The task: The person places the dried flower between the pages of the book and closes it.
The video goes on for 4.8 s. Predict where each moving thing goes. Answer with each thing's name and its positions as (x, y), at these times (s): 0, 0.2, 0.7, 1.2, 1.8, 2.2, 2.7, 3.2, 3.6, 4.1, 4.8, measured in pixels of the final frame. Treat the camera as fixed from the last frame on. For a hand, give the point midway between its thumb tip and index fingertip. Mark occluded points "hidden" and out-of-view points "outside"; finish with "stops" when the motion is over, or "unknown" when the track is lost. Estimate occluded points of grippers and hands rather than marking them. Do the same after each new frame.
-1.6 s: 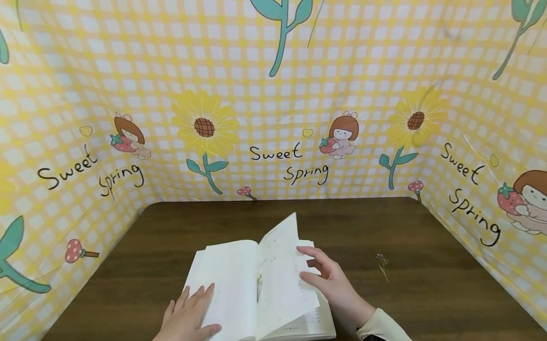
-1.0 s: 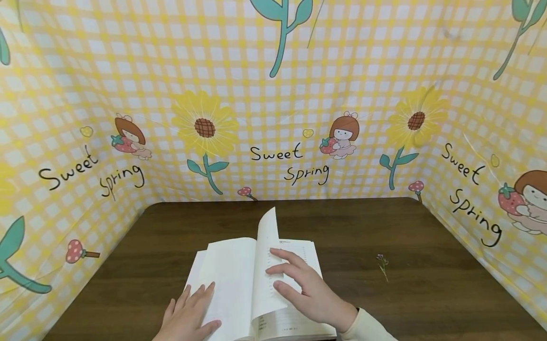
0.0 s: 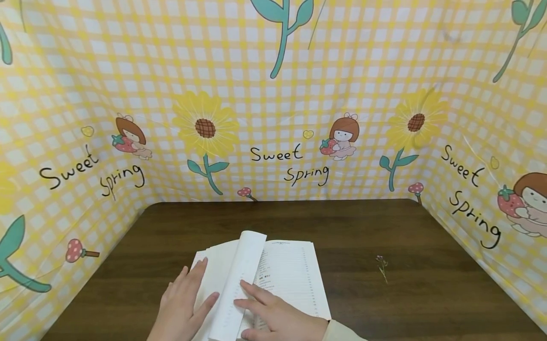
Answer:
left hand: (206, 273) (214, 281) (219, 291) (211, 290) (207, 305) (209, 310) stops
right hand: (231, 313) (229, 319) (228, 316) (231, 307) (230, 312) (236, 313) (261, 308) (294, 290) (319, 274) (346, 260) (373, 268)

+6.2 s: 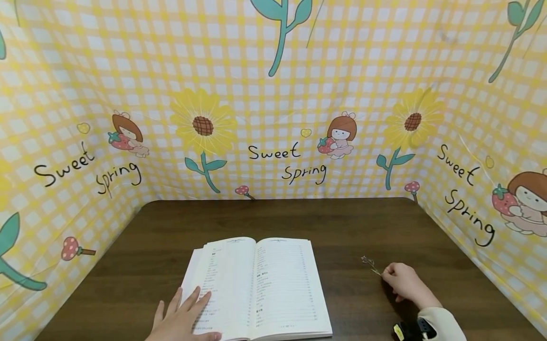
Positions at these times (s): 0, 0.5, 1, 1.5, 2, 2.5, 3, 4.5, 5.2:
dried purple flower: (371, 265) (370, 265) (370, 266) (366, 260) (362, 255) (349, 253) (325, 254) (276, 273) (275, 274)
right hand: (373, 276) (369, 276) (369, 276) (366, 271) (359, 269) (344, 267) (323, 270) (275, 280) (285, 280)

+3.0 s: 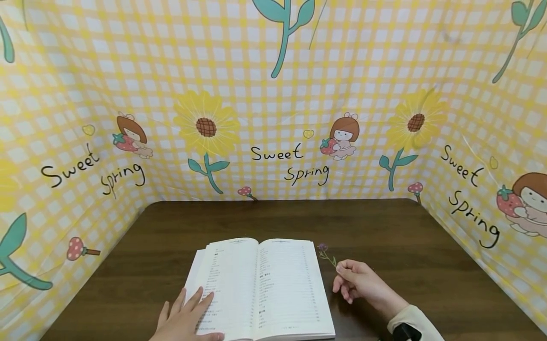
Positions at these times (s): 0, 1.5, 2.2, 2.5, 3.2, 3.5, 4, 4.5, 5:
dried purple flower: (327, 255) (278, 274) stops
right hand: (325, 271) (278, 281) (287, 280) (303, 281) (317, 278) (317, 280) (316, 282) stops

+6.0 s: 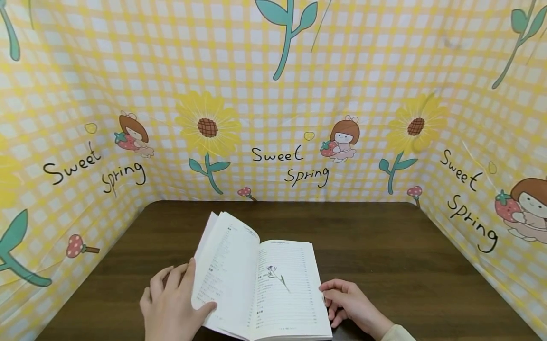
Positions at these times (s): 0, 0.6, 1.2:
book with magenta cover: (259, 285) (285, 286) (289, 282)
left hand: (198, 280) (245, 266) (283, 296)

